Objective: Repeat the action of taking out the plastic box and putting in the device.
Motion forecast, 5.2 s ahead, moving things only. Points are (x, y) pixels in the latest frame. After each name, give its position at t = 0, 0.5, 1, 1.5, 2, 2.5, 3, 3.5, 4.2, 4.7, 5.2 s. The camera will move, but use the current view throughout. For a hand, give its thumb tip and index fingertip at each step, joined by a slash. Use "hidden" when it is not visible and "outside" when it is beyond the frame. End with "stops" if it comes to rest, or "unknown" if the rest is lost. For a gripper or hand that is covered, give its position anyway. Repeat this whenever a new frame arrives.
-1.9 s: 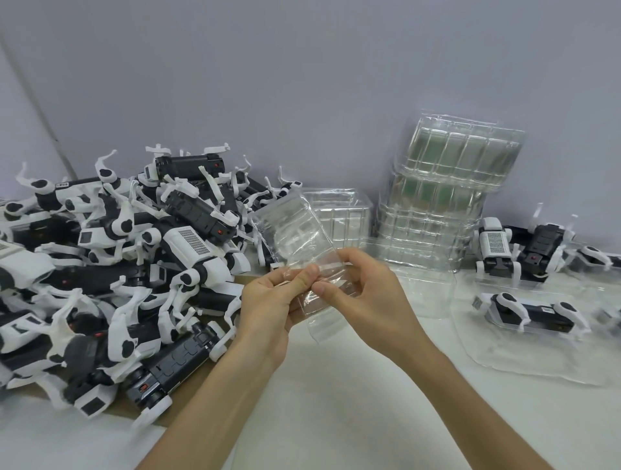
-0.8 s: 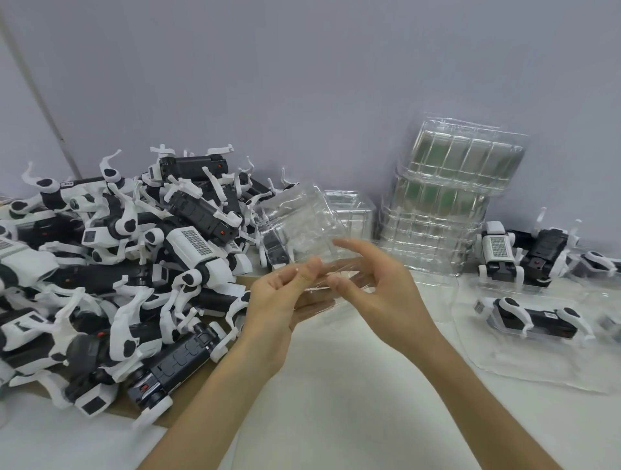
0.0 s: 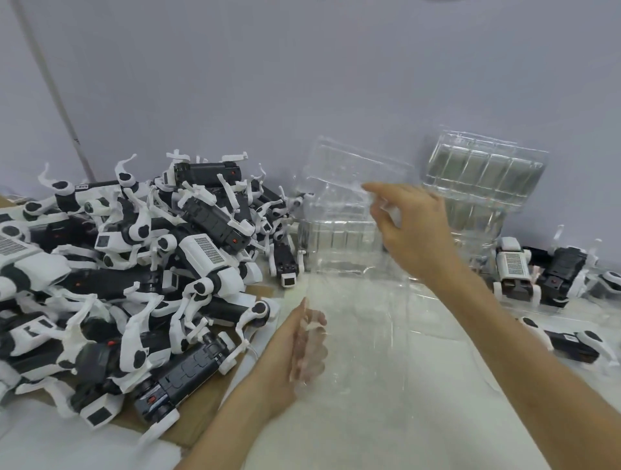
clear plastic tray: (437, 310) (437, 310) (402, 319) (420, 389) (424, 395) (412, 379) (424, 424) (424, 424) (417, 403) (432, 423) (432, 420)
clear plastic tray: (354, 334) (329, 335) (299, 276) (336, 261) (373, 298) stops
clear plastic tray: (357, 179) (354, 197) stops
black and white robot dog: (223, 312) (223, 312) (223, 312) (223, 312) (223, 312) (232, 293) (245, 266) (446, 344) (443, 333) (436, 369) (435, 381)
left hand: (311, 299)/(322, 324) (302, 299)/(322, 317) (303, 278)/(296, 295) (317, 290)/(316, 286) (350, 322)/(347, 348) (273, 309)/(274, 288) (278, 273)/(263, 242) (386, 309)/(378, 286) (366, 368)/(359, 311) (362, 372)/(390, 337) (360, 376)/(386, 347)
right hand: (375, 206)/(363, 187) (380, 230)/(371, 220) (410, 357)/(387, 329) (473, 414)/(436, 394) (471, 414)/(445, 399) (427, 410)/(403, 377) (449, 399)/(430, 364) (496, 364)/(491, 307) (477, 340)/(476, 324) (469, 370)/(465, 355) (470, 381)/(462, 361)

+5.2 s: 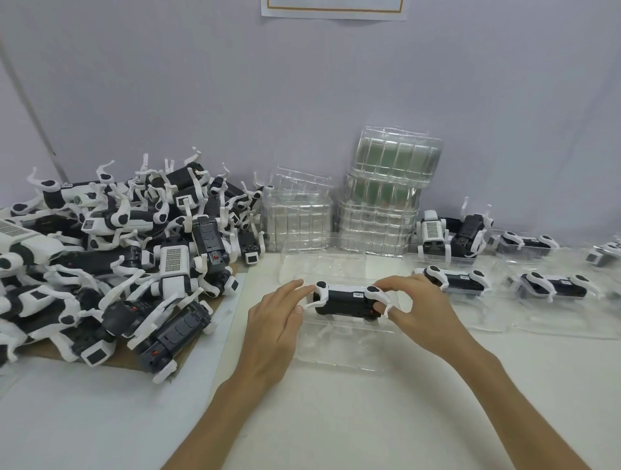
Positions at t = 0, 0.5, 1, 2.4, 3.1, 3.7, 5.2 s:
clear plastic tray: (347, 331) (347, 331) (347, 331) (440, 235) (463, 252) (463, 255) (521, 252)
black and white robot dog: (347, 302) (347, 303) (342, 310) (440, 230) (458, 244) (456, 246) (517, 243)
left hand: (296, 306)/(317, 286) (305, 307)/(314, 275) (301, 312)/(321, 306) (272, 291)/(279, 284) (275, 295)/(281, 286) (273, 296)/(279, 287) (266, 296)/(273, 288)
right hand: (378, 305)/(369, 290) (380, 287)/(378, 270) (371, 291)/(373, 280) (431, 263)/(436, 240) (455, 269)/(455, 240) (469, 265)/(464, 246) (457, 261)/(466, 247)

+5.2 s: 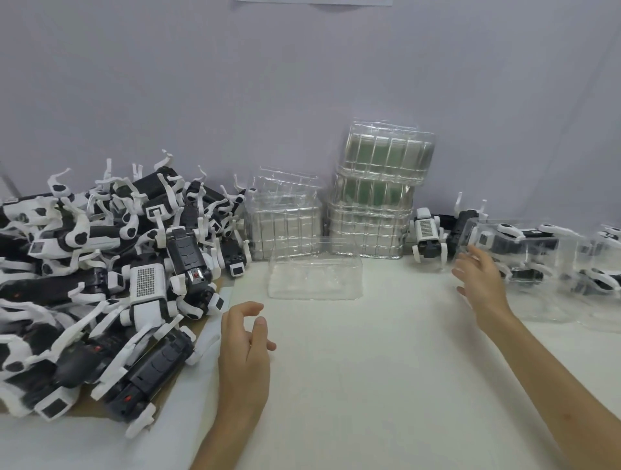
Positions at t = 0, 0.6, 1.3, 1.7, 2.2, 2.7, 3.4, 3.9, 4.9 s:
clear plastic tray: (524, 250) (503, 246) stops
clear plastic tray: (315, 277) (305, 276) (327, 335) (326, 341) (331, 334) (323, 344) (319, 342) (325, 341) (327, 323)
black and white robot dog: (519, 240) (504, 240) stops
black and white robot dog: (186, 257) (186, 257) (186, 257) (186, 257) (181, 257) (200, 233) (319, 309) (322, 319) (327, 309)
left hand: (257, 318)/(265, 308) (273, 322)/(277, 313) (281, 310)/(274, 292) (283, 325)/(275, 292) (278, 322)/(277, 291) (270, 319)/(268, 289) (266, 316)/(281, 294) (287, 310)/(268, 286) (284, 313)/(264, 278)
right hand: (458, 262)/(465, 246) (313, 274)/(310, 251) (337, 355)/(328, 350) (208, 248)/(223, 259) (187, 257)/(198, 258) (225, 230)/(219, 235) (341, 312)/(324, 293) (361, 303)/(364, 290) (364, 302)/(371, 285)

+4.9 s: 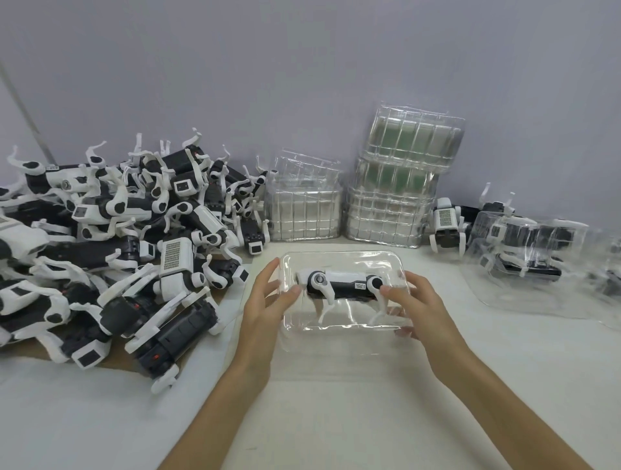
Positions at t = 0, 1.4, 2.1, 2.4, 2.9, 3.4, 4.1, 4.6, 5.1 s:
clear plastic tray: (343, 300) (430, 278) (443, 281) stops
clear plastic tray: (309, 170) (309, 170) (309, 170) (306, 168) (318, 197) (339, 305) (324, 329) (327, 332) (330, 332)
black and white robot dog: (343, 288) (436, 260) stops
black and white robot dog: (225, 271) (225, 271) (225, 271) (225, 271) (225, 271) (225, 271) (218, 271) (208, 235) (288, 220)
left hand: (302, 287)/(284, 253) (312, 296)/(301, 264) (312, 305)/(317, 280) (312, 302)/(315, 279) (281, 283)/(296, 273) (299, 295)/(285, 265) (285, 306)/(277, 269) (288, 302)/(279, 268) (289, 299)/(274, 272)
right hand: (381, 284)/(388, 268) (432, 294)/(423, 256) (317, 199)/(321, 175) (319, 171)/(315, 167) (330, 227)/(324, 210) (355, 336)/(335, 313) (194, 282)/(232, 255) (200, 250)/(215, 240) (301, 187)/(282, 211)

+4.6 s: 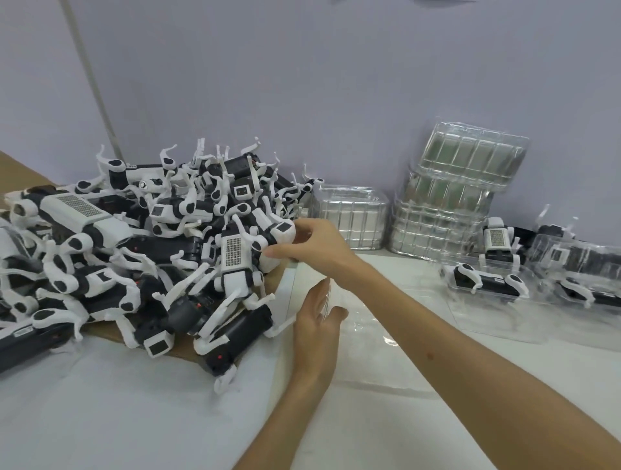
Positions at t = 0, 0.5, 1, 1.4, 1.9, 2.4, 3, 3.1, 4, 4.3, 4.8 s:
clear plastic tray: (378, 344) (382, 344) (396, 339) (396, 343) (397, 342) (393, 333) (396, 285) (396, 285) (398, 308) (400, 314) (395, 338)
black and white robot dog: (272, 237) (344, 229) (415, 267) (401, 286) (393, 313) (395, 313) (398, 285) (399, 284) (403, 299) (403, 303) (402, 320)
left hand: (341, 310)/(334, 276) (345, 307)/(329, 279) (347, 311)/(341, 279) (341, 308)/(339, 278) (343, 310)/(361, 291) (351, 306)/(361, 291) (378, 313)/(335, 261) (380, 315)/(341, 264) (378, 299)/(335, 264) (353, 292)/(343, 273) (338, 289)/(336, 270)
right hand: (264, 251)/(275, 243) (359, 197)/(339, 219) (407, 275)/(394, 247) (397, 289)/(391, 263) (389, 316)/(374, 292) (455, 294)/(442, 295) (441, 299)/(453, 252) (439, 302)/(454, 252) (437, 300)/(444, 277) (437, 297)/(443, 285) (395, 349)/(377, 312)

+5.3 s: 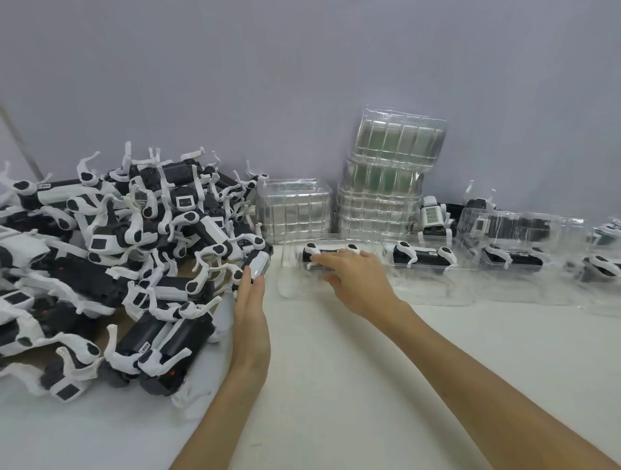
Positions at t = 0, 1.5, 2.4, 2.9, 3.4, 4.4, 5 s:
clear plastic tray: (328, 269) (441, 271) (431, 278) stops
black and white robot dog: (332, 256) (447, 256) stops
nested clear plastic trays: (295, 196) (295, 196) (295, 196) (291, 190) (288, 159) (337, 279) (343, 277)
left hand: (259, 276)/(250, 258) (264, 281)/(253, 261) (330, 343)/(335, 321) (334, 369)/(329, 339) (318, 314)/(321, 292) (319, 282)/(333, 274) (323, 286)/(341, 278)
right hand: (328, 269)/(313, 255) (449, 278)/(437, 254) (297, 210)/(296, 189) (296, 185)/(295, 185) (303, 156)/(301, 152) (366, 279)/(354, 271) (334, 315)/(364, 249)

